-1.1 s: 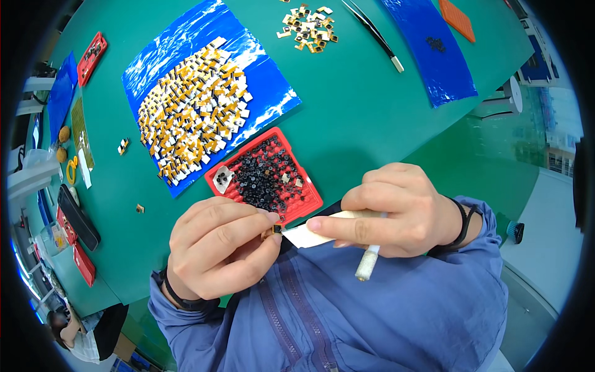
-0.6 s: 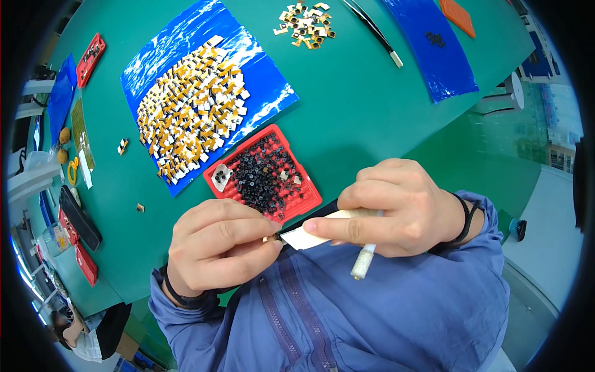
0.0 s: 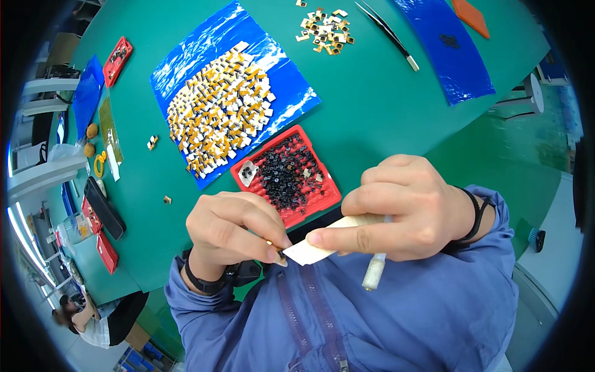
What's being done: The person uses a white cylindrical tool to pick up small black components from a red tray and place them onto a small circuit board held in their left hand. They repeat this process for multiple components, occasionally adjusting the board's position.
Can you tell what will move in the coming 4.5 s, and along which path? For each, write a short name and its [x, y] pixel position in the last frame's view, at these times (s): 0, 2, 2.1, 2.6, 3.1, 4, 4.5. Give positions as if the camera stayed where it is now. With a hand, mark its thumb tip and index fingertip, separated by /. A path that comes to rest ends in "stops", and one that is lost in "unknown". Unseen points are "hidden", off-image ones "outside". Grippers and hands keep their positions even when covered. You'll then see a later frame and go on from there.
white utility knife: [333, 234] [366, 147] [374, 132] [389, 126] stops
white cylindrical tool: [377, 261] [397, 175] [393, 157] [360, 205] [367, 81] [347, 139] [291, 206]
small gold and white circuit board: [278, 252] [290, 192] [290, 189] [299, 188] hidden hidden hidden
small gold and white circuit board: [167, 200] [167, 200] [167, 200] [167, 200] [167, 200] [170, 201] [241, 226]
left hand: [278, 263]/[275, 257] [281, 193]/[280, 186] [282, 189]/[280, 179] [287, 197]/[286, 186] [299, 193]/[300, 182] [171, 199]/[169, 200] [223, 218]/[237, 210]
right hand: [345, 234]/[320, 238] [373, 161]/[362, 140] [380, 145]/[369, 121] [326, 196]/[323, 171] [356, 69]/[359, 66] [353, 151]/[345, 138] [297, 203]/[313, 204]

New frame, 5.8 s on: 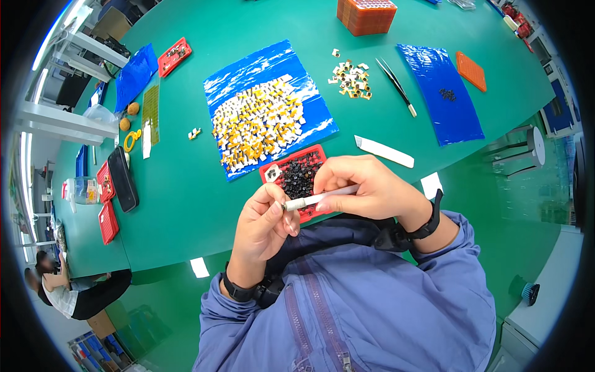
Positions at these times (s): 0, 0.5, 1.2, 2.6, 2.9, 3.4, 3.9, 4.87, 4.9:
white cylindrical tool: [321, 197] [323, 195] [332, 171] stops
small gold and white circuit board: [283, 206] [287, 205] [273, 191] [305, 233] [305, 232] [306, 231] hidden hidden hidden
left hand: [273, 199]/[278, 202] [276, 199]/[280, 200] [266, 190]/[266, 192] [298, 238]/[302, 244] [299, 240]/[307, 242] [300, 244]/[308, 237] [286, 191]/[292, 184] [212, 120]/[207, 110] [208, 123]/[203, 115]
right hand: [321, 198]/[324, 196] [323, 193]/[321, 194] [329, 179]/[333, 171] [332, 171]/[338, 163] [332, 171]/[337, 163] [331, 173]/[340, 164] [332, 177]/[338, 166] stops

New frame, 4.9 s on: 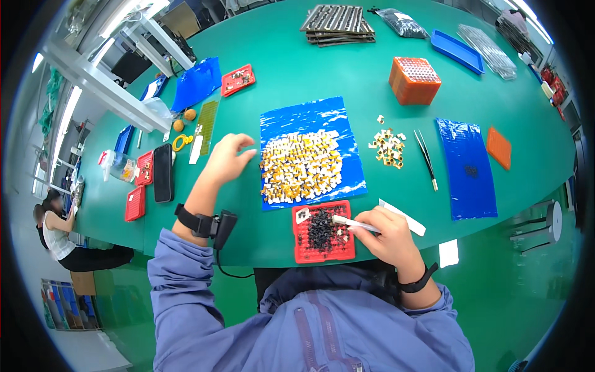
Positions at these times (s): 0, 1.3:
white cylindrical tool: [356, 224] [398, 230]
left hand: [256, 153]/[254, 144] [228, 215]/[231, 210]
right hand: [352, 230]/[359, 222] [402, 236]/[400, 228]

